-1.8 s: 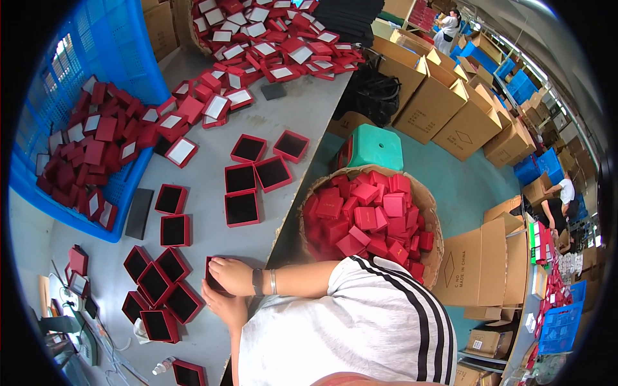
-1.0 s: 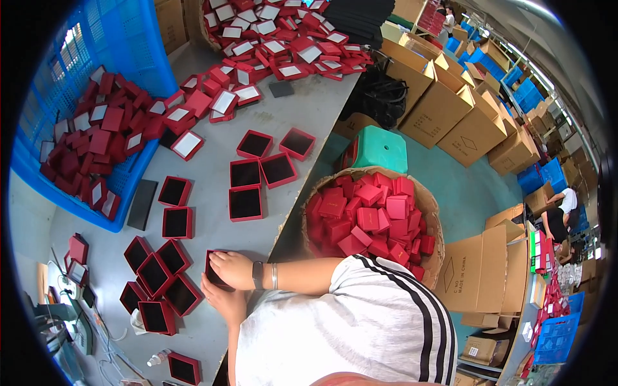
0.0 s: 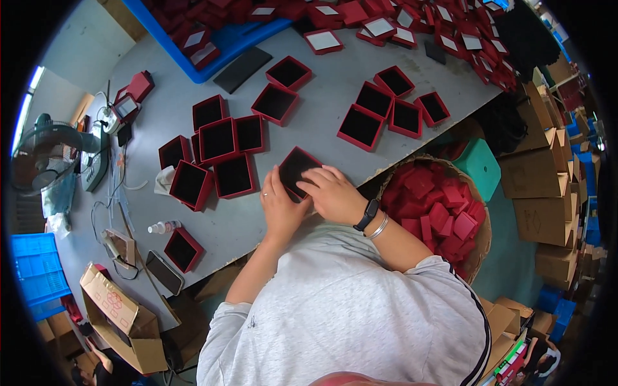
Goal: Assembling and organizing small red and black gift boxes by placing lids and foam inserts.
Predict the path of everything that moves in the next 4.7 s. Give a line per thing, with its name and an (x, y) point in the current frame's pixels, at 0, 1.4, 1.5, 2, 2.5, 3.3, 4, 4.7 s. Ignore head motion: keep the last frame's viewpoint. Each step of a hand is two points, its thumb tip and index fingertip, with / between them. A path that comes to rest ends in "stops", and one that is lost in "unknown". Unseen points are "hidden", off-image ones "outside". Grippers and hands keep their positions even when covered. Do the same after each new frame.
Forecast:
red box with black insert: (299, 172) (342, 138) (348, 130) (370, 131) stops
red box with black insert: (191, 184) (223, 166) (241, 157) (308, 135) (298, 143) stops
red box with black insert: (235, 176) (235, 176) (235, 176) (338, 152) (329, 132) stops
red box with black insert: (183, 250) (183, 250) (183, 250) (183, 250) (180, 248) (253, 134) stops
red box base: (205, 56) (205, 56) (205, 56) (205, 56) (205, 56) (204, 55) (273, 174) (268, 212)
black foam square: (303, 26) (303, 26) (303, 26) (303, 26) (303, 26) (319, 26) (290, 143) (262, 186)
left hand: (306, 196)/(274, 166) (235, 189)/(223, 173) (252, 182)/(240, 164) (313, 162)/(297, 131) (207, 256)/(193, 245) (227, 73)/(220, 58) (270, 197)/(274, 188) (280, 205)/(241, 185)
right hand: (313, 199)/(302, 187) (358, 160)/(347, 154) (364, 151)/(356, 142) (326, 174)/(330, 142) (333, 44)/(326, 34) (317, 28)/(316, 16) (317, 166)/(298, 140) (290, 212)/(278, 191)

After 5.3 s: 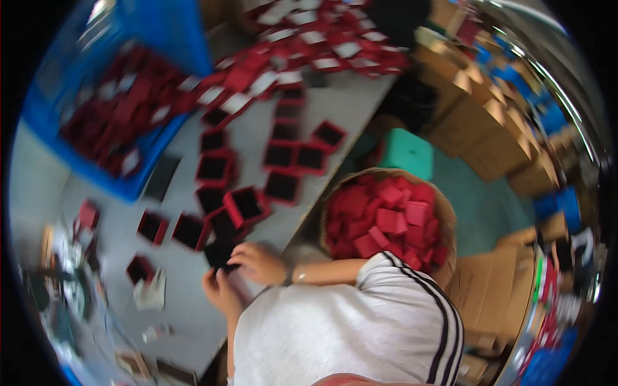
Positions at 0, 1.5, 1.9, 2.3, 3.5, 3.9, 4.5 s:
red box base: (235, 280) (243, 274) (246, 270) (242, 269) (211, 255) (214, 234) (212, 224)
black foam square: (221, 255) (244, 272) (249, 268) (244, 267) (212, 255) (215, 236) (213, 226)
black foam square: (317, 79) (317, 79) (317, 79) (317, 79) (317, 79) (323, 79) (312, 58)
left hand: (220, 272)/(213, 268) (263, 284)/(226, 263) (266, 282)/(239, 260) (261, 281)/(223, 262) (230, 273)/(194, 261) (234, 264)/(195, 240) (227, 256)/(201, 241)
right hand: (242, 272)/(232, 262) (263, 285)/(237, 263) (268, 277)/(250, 263) (267, 287)/(246, 277) (317, 113)/(318, 101) (320, 80)/(331, 73) (314, 61)/(315, 58)

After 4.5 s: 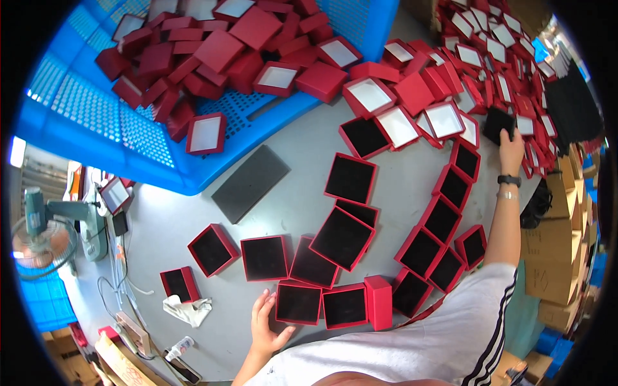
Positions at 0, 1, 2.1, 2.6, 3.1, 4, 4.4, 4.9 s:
red box with black insert: (379, 302) (379, 302) (379, 302) (379, 302) (379, 302) (379, 302) (410, 288) (413, 276)
red box base: (298, 302) (325, 292) stops
black foam square: (298, 302) (325, 292) stops
black foam square: (498, 125) (326, 218) outside (299, 382) (296, 382) (266, 334) (292, 332) (309, 332)
red box base: (369, 96) (305, 166) outside (297, 383) (295, 384) (266, 336) (292, 334) (309, 333)
left hand: (296, 328)/(272, 298) (262, 322)/(261, 299) outside/(275, 370) (299, 379)/(284, 355) (274, 363)/(268, 347) (255, 329)/(231, 314) (307, 326)/(262, 308) (311, 336)/(289, 322)
right hand: (498, 131)/(498, 124) (338, 222)/(340, 198) (312, 385)/(323, 367) (310, 381)/(310, 354) (305, 377)/(308, 361) (350, 342)/(362, 318) (407, 294)/(438, 286) (405, 283)/(419, 274)

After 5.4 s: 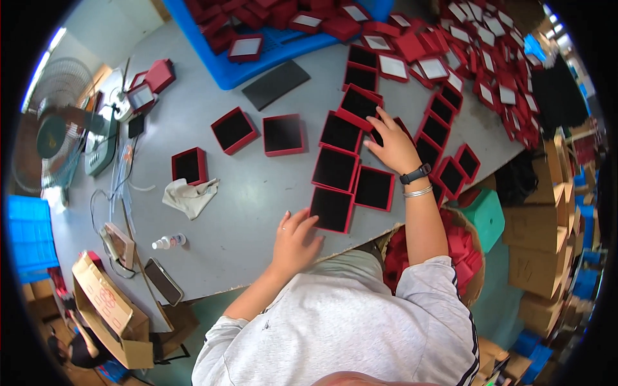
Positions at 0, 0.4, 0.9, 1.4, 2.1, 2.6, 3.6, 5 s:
red box base: (245, 47) (245, 47) (260, 56) (273, 229) (272, 240) (284, 243) (284, 243) (285, 237)
black foam strip: (276, 84) (276, 84) (276, 84) (269, 93) (299, 252) (306, 243) (287, 241) (285, 236)
black foam square: hidden hidden hidden hidden hidden hidden (329, 258) (329, 283)
left hand: (319, 239)/(316, 217) (284, 130)/(269, 104) (268, 82)/(266, 70) (271, 256)/(268, 247) (284, 262)/(265, 216) (289, 266)/(286, 237) (286, 266)/(278, 237) (277, 260)/(277, 252)
right hand: (372, 131)/(377, 112) (368, 67)/(373, 64) (383, 60)/(388, 52) (281, 92)/(271, 82) (292, 246)/(301, 222) (297, 241)/(300, 217) (305, 234)/(313, 226) (307, 258)/(298, 251)

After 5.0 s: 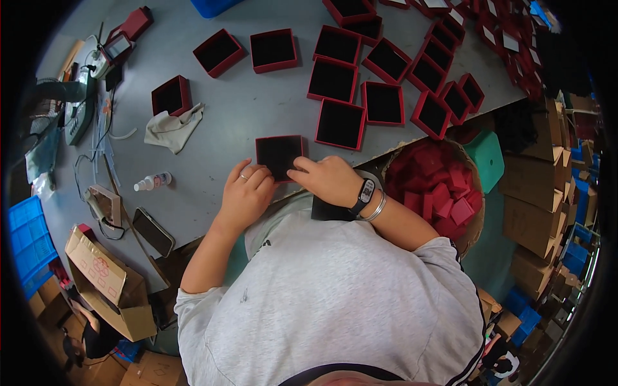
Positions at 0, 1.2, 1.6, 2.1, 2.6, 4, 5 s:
red box base: (280, 157) (363, 83) stops
black foam strip: (280, 156) (363, 83) stops
black foam square: (331, 207) (441, 136) (413, 174) (280, 156) (272, 168) (269, 165) (341, 107)
red box base: hidden outside (250, 88) (265, 170) (269, 173) (269, 168) (339, 109)
left hand: (272, 184)/(272, 175) outside (266, 112)/(260, 104) (268, 197)/(236, 146) (279, 190)/(256, 146) (277, 188)/(243, 147) (265, 179)/(245, 149)
right hand: (305, 181)/(295, 173) (458, 102)/(438, 100) (421, 176)/(405, 152) (282, 151)/(271, 133) (273, 153)/(274, 129) (281, 189)/(265, 178) (352, 150)/(348, 137)

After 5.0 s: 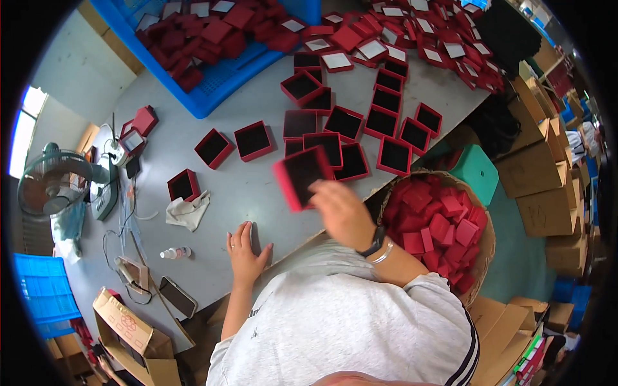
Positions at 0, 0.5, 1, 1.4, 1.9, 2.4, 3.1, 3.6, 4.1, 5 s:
red box with black insert: (344, 124) (344, 124) (341, 128) (338, 131) (329, 209) (311, 234) (295, 220) (267, 182) (278, 216) (297, 234)
black foam square: (305, 176) (386, 112) hidden hidden hidden hidden hidden hidden hidden hidden
red box base: (303, 178) (383, 113) (384, 117) (385, 120) (386, 123) (386, 123) (386, 123) hidden hidden hidden
red box lid with gold lettering: (337, 62) (337, 62) (337, 62) (337, 62) (337, 62) (337, 62) (337, 62) (338, 68) (305, 197) (297, 234)
left hand: (269, 247)/(248, 224) (300, 212)/(285, 182) (240, 198)/(234, 191) (272, 195)/(256, 171) (321, 224)/(313, 192) (300, 239)/(296, 218) (284, 218)/(281, 202) (249, 186)/(250, 170) (268, 210)/(258, 188) (285, 248)/(260, 213)
right hand: (322, 207)/(316, 197) (381, 139)/(380, 131) (347, 114)/(347, 109) (360, 119)/(367, 122) (346, 186)/(344, 179) (329, 227)/(325, 204) (326, 199)/(321, 182) (336, 84)/(339, 78) (316, 179)/(310, 164) (305, 251)/(305, 210)

